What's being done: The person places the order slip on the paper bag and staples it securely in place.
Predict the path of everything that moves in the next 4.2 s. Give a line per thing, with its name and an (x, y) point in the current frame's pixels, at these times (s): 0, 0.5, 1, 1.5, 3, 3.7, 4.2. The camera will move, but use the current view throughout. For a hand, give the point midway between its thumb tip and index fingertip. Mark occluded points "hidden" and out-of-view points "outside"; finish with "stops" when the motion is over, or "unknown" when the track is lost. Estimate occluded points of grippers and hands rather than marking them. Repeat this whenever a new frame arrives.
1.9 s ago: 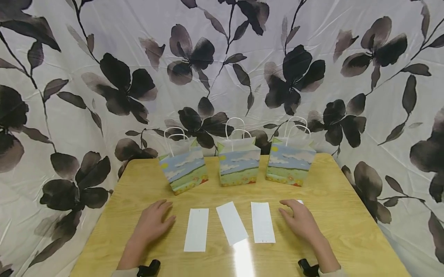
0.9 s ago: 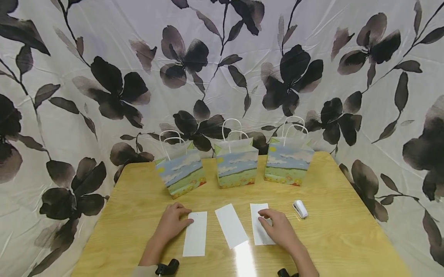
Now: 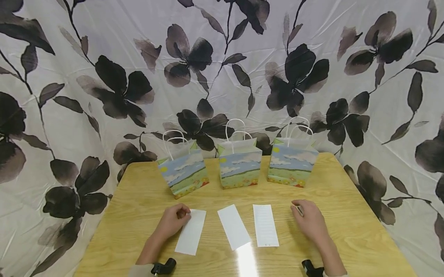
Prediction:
white paper order slip: (191, 232) (196, 216) (189, 194) (182, 176) (185, 172) stops
left hand: (186, 212) (179, 203) (173, 188) (168, 170) (169, 161) (169, 160) (168, 165)
right hand: (283, 205) (289, 206) (292, 205) (292, 208) (292, 208) (290, 207) (240, 189)

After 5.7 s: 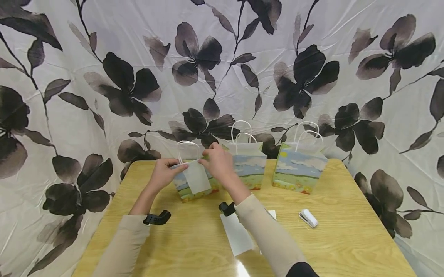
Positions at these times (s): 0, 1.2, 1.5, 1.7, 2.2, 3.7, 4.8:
small white stapler: (309, 218) (309, 218) (309, 218) (309, 218) (309, 218) (308, 210) (273, 194)
right hand: (194, 158) (195, 157) (222, 162) (250, 168) (298, 196) (302, 212) (262, 187)

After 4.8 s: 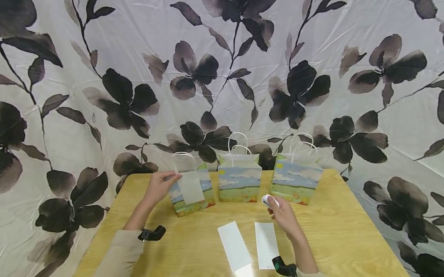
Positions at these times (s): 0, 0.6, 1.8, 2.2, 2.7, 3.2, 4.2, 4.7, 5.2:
small white stapler: (271, 202) (232, 187) (192, 171) (187, 169) stops
right hand: (260, 195) (220, 187) (180, 173) stops

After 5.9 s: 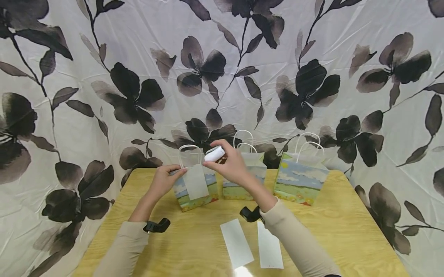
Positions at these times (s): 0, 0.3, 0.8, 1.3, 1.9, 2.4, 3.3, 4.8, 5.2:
white paper order slip: (237, 243) (237, 243) (237, 243) (237, 243) (237, 243) (237, 243) (238, 240) (232, 227) (232, 220)
small white stapler: (214, 154) (239, 162) (268, 175) (299, 193) (314, 214) (316, 222) stops
left hand: (181, 169) (181, 170) (159, 171) (162, 200) (195, 222) (215, 225) (225, 222) (221, 207) (221, 202)
right hand: (201, 155) (223, 161) (251, 176) (281, 189) (298, 208) (301, 217) (301, 220) (292, 211) (276, 201)

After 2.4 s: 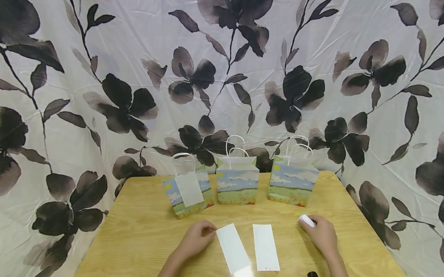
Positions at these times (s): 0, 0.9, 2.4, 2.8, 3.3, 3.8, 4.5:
white paper order slip: (233, 249) (233, 245) (227, 231) (226, 223) (228, 203) (232, 189) (233, 181)
left hand: (210, 230) (220, 227) (215, 212) (216, 207) (216, 191) (222, 181) (225, 171)
right hand: (294, 218) (295, 221) (286, 212) (269, 203) (258, 193) (248, 182) (250, 167)

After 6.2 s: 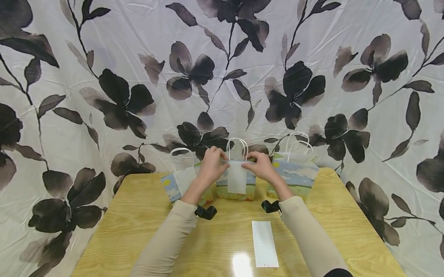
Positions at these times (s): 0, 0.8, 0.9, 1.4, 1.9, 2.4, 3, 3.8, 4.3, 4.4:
right hand: (236, 162) (239, 164) (239, 164) (238, 166) (238, 166) (251, 165) (289, 211) (293, 222) stops

